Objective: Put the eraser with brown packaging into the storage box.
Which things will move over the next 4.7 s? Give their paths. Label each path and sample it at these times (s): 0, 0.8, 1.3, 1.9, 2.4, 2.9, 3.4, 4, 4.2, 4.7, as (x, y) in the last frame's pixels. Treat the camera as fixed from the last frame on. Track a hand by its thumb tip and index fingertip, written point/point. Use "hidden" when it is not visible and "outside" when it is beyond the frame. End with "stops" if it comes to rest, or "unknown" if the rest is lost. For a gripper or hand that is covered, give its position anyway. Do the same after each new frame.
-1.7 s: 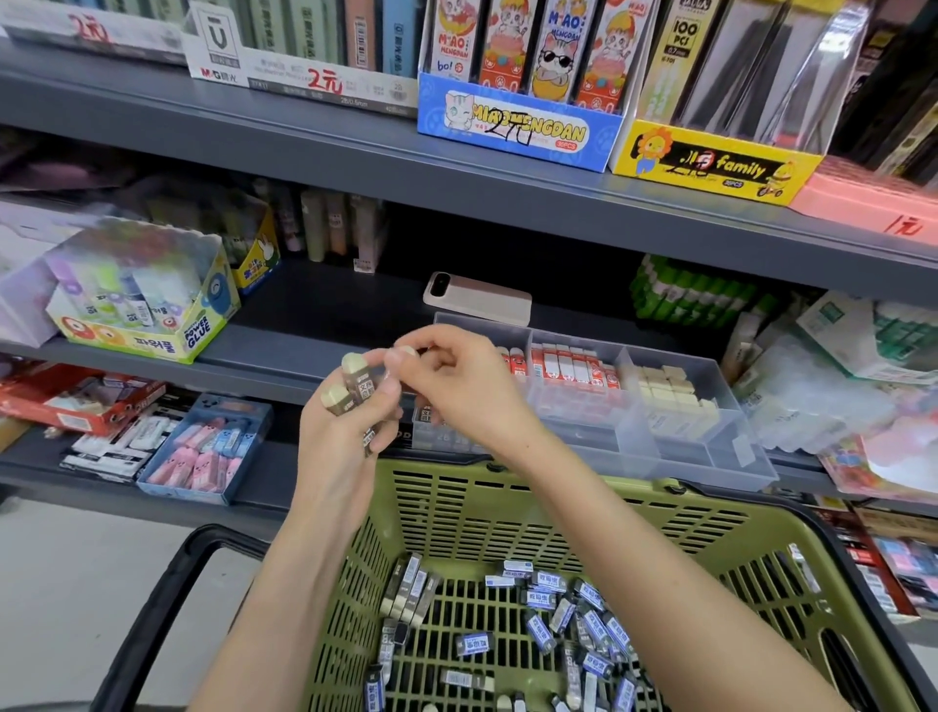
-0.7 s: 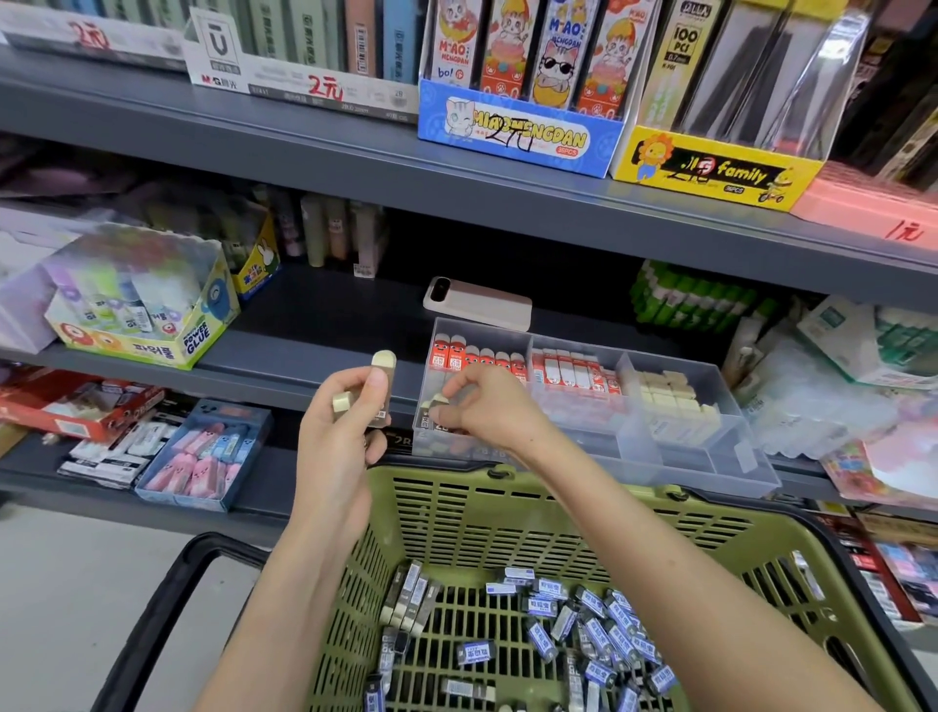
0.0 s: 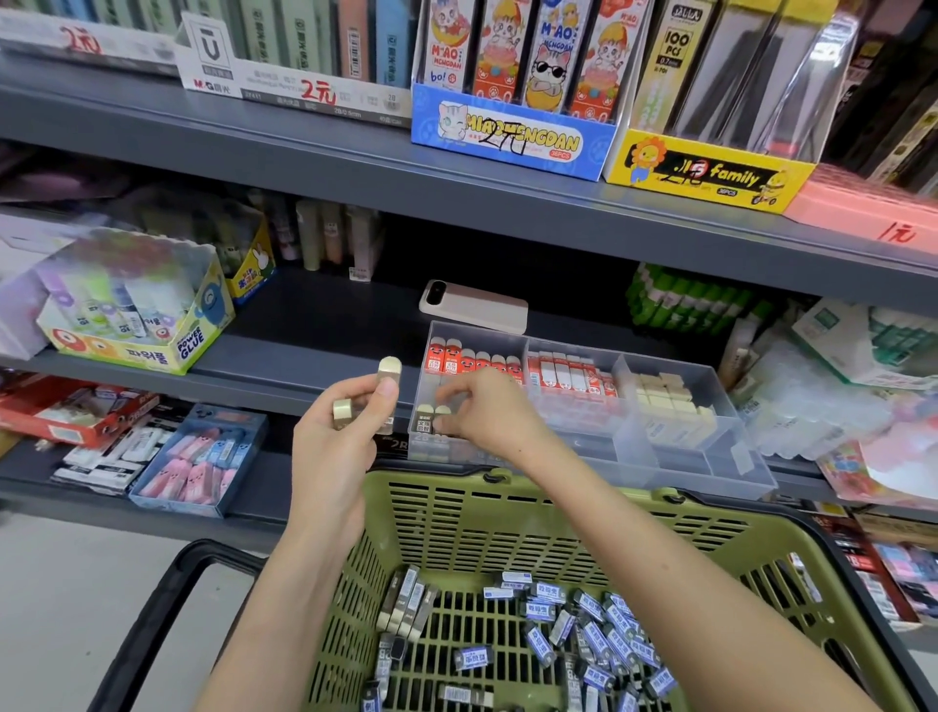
bunch of brown erasers: (369, 399) (354, 422) (409, 407) (484, 410) (478, 424) stops
bunch of brown erasers: (406, 605) (406, 605) (406, 605) (406, 605) (406, 605) (406, 605) (406, 605) (433, 632) (448, 640) (504, 523)
left hand: (390, 381)/(392, 374) (342, 395)/(362, 376) (408, 390)/(398, 366) (434, 412)/(424, 393) (443, 423)/(433, 398) (445, 421)/(433, 396) (402, 462)/(399, 428) (374, 473)/(374, 447) (370, 477)/(367, 452) (486, 476)/(528, 500)
right hand: (436, 412)/(433, 392) (469, 402)/(472, 420) (441, 386)/(435, 389) (474, 399)/(479, 378) (472, 403)/(470, 397) (459, 420)/(475, 414) (437, 610)/(421, 587) (435, 656)/(433, 594) (449, 658)/(455, 621) (476, 535)/(489, 522)

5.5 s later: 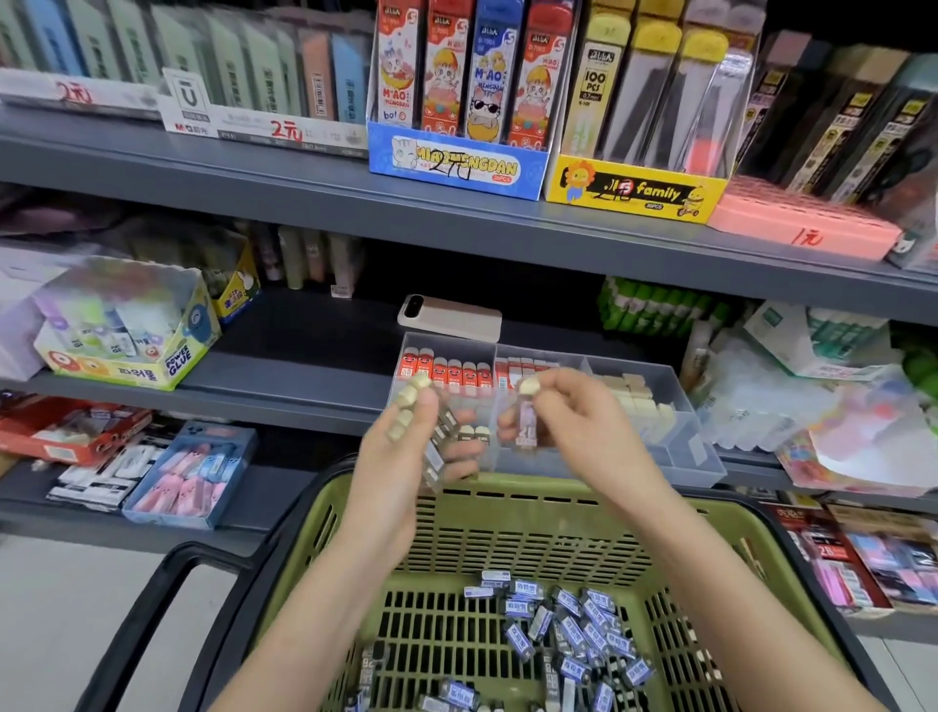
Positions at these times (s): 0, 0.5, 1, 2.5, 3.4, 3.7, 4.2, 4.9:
bunch of brown erasers: (427, 426) (384, 379) (372, 378) (391, 393) (353, 387) (357, 383) (367, 383) (343, 415)
brown 2B eraser: (528, 413) (477, 419) (479, 425) hidden (462, 417) (464, 423) (467, 428) (466, 432)
brown 2B eraser: hidden hidden hidden hidden hidden hidden (386, 384) (415, 389)
left hand: (435, 393)/(456, 396) (396, 345)/(407, 354) (378, 348)/(393, 356) (407, 363)/(419, 369) (370, 353)/(370, 370) (369, 358)/(379, 367) (378, 359)/(381, 366) (320, 352)/(343, 371)
right hand: (531, 393)/(509, 401) (468, 392)/(468, 387) (466, 391)/(468, 388) (451, 376)/(450, 396) (464, 385)/(460, 386) (465, 391)/(458, 397) (464, 398)/(459, 400) (415, 384)/(430, 362)

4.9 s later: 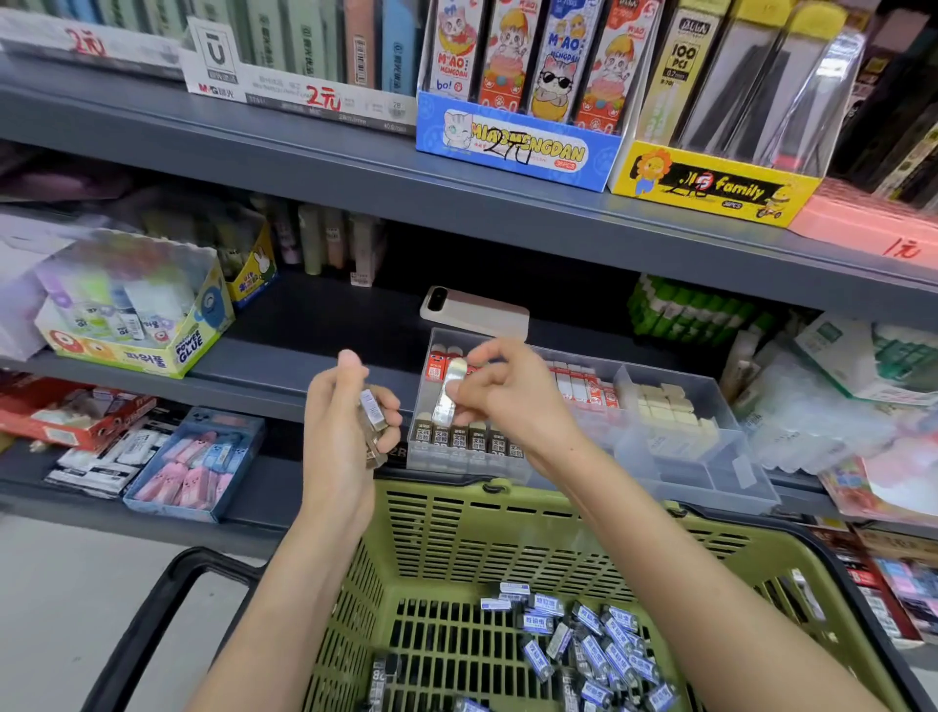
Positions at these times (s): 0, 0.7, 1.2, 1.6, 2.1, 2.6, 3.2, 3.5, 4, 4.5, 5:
bunch of brown erasers: (371, 420) (381, 406) (359, 429) (372, 394) (434, 402) (462, 426) stops
brown 2B eraser: (448, 393) (425, 424) stops
brown 2B eraser: hidden (411, 381) (452, 424) (442, 426) stops
bunch of brown erasers: hidden hidden hidden hidden hidden hidden hidden hidden (469, 639) (362, 614) (386, 636)
left hand: (349, 349)/(372, 370) (397, 367)/(395, 383) (352, 398)/(339, 377) (366, 379)/(353, 346) (426, 390)/(427, 326) (429, 415)/(431, 367) (401, 486)/(398, 430) (358, 600)/(364, 538) (455, 634)/(450, 561) (373, 556)/(393, 542) (419, 580)/(426, 569)
right hand: (447, 387)/(464, 364) (422, 361)/(417, 391) (452, 400)/(464, 395) (454, 400)/(448, 412) (431, 414)/(426, 381) (471, 431)/(468, 411) (476, 645)/(472, 621) outside/(363, 668) (425, 656)/(416, 634) outside (452, 658)/(453, 658)

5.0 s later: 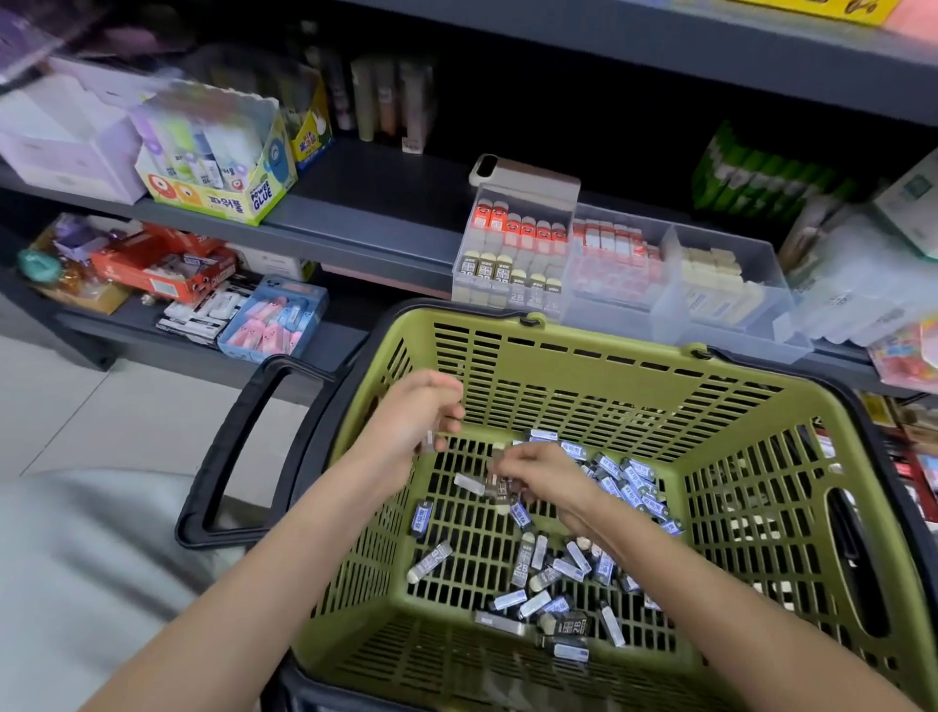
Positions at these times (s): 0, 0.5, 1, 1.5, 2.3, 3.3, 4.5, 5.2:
bunch of brown erasers: (431, 433) (488, 430) (450, 388) (498, 428) (498, 451) (486, 401) (452, 248) (446, 260)
left hand: (459, 394)/(466, 389) (515, 374)/(532, 413) (474, 349)/(491, 348) (551, 407)/(530, 401) (549, 435)/(529, 429) (529, 380)/(513, 364) (484, 214)/(479, 218) (441, 197)/(472, 219)
right hand: (485, 469)/(486, 471) (498, 404)/(510, 372) (443, 565)/(431, 540) (508, 446)/(512, 438) (550, 438)/(549, 459) (547, 451)/(556, 454) (501, 211)/(493, 216) (552, 229)/(574, 208)

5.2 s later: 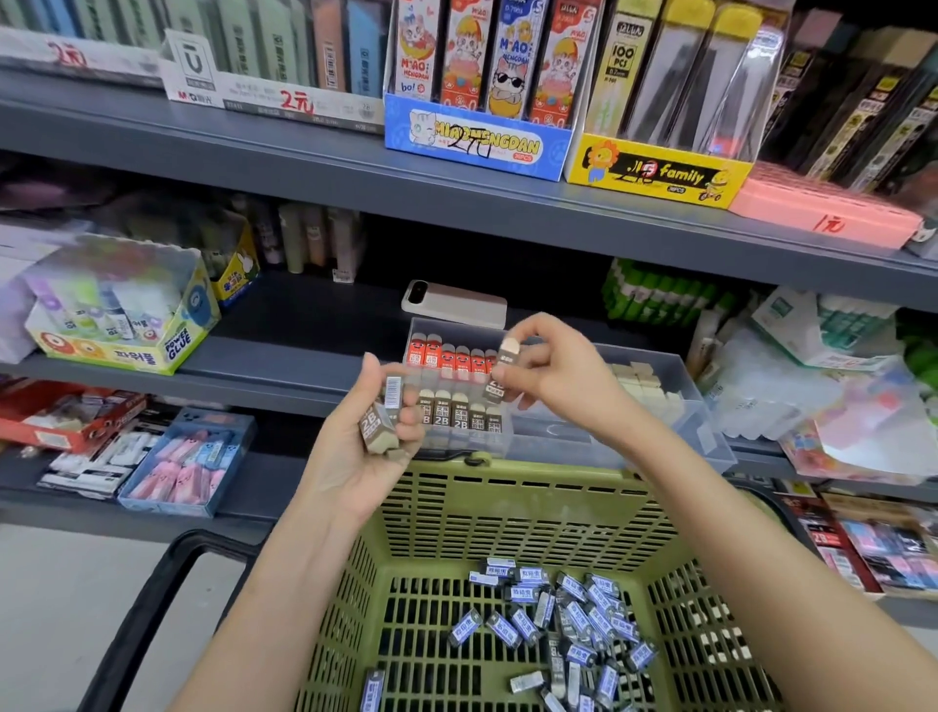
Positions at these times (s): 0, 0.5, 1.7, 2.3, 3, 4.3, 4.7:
bunch of brown erasers: (383, 418) (362, 415) (373, 419) (363, 421) (363, 423) (367, 416) (328, 411)
brown 2B eraser: (501, 370) (481, 414) (477, 414) (477, 414) (477, 414) hidden hidden
brown 2B eraser: hidden hidden (525, 349) (503, 387) (494, 416) hidden hidden
brown 2B eraser: hidden hidden hidden hidden hidden (429, 396) (407, 399)
left hand: (373, 358)/(407, 373) (347, 352)/(381, 366) (387, 361)/(392, 384) (379, 370)/(384, 380) (379, 370)/(379, 382) (342, 353)/(381, 374) (329, 376)/(322, 363)
right hand: (487, 371)/(504, 352) (477, 387)/(482, 381) (504, 367)/(505, 355) (484, 378)/(503, 380) (479, 391)/(484, 388) (424, 412)/(413, 365) (401, 396)/(415, 396)

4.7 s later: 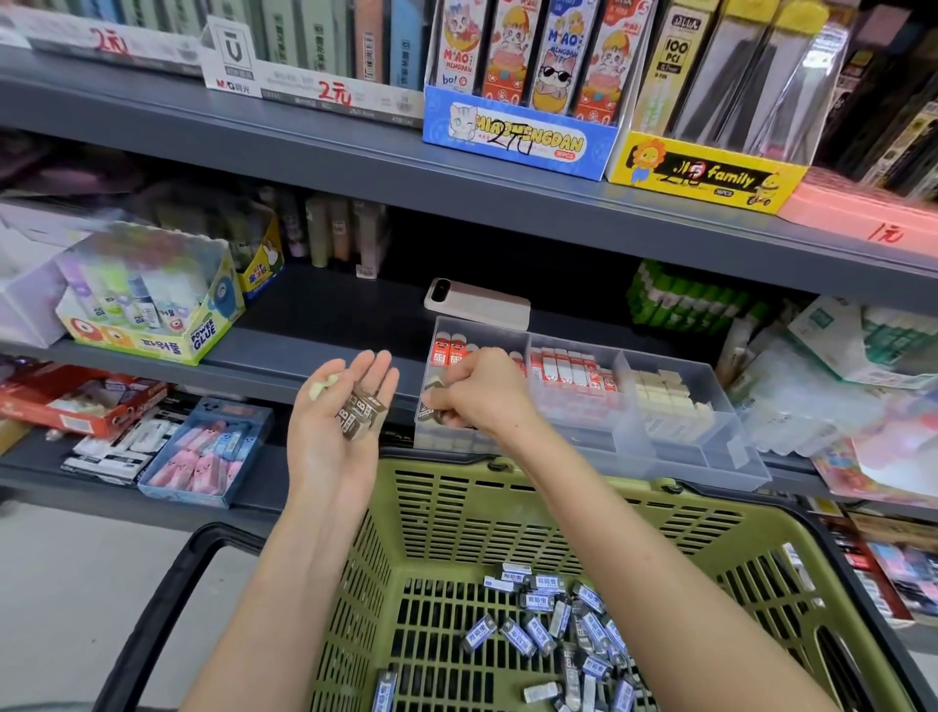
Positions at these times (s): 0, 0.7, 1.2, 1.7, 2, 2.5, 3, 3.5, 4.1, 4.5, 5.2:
bunch of brown erasers: (352, 408) (365, 397) (370, 422) (386, 399) (414, 394) (478, 398) (469, 399) stops
brown 2B eraser: hidden hidden (469, 389) (451, 404) stops
brown 2B eraser: hidden hidden hidden hidden hidden hidden hidden (584, 693) (571, 668) (570, 704) (492, 625)
left hand: (354, 373)/(348, 360) (374, 364)/(384, 353) (359, 366)/(373, 368) (376, 365)/(395, 352) (413, 370)/(420, 350) (443, 403)/(447, 387) (443, 410)/(441, 394) (551, 682)/(553, 660) (594, 694)/(578, 635) (584, 707)/(562, 669) (520, 601)/(523, 604)
right hand: (425, 396)/(439, 396) (376, 404)/(389, 396) (459, 391)/(473, 405) (442, 379)/(465, 414) (409, 397)/(419, 380) (467, 395)/(481, 386) (517, 429)/(516, 443) (606, 696)/(609, 709) (608, 654)/(617, 650) (595, 633)/(629, 658) (580, 666)/(566, 607)

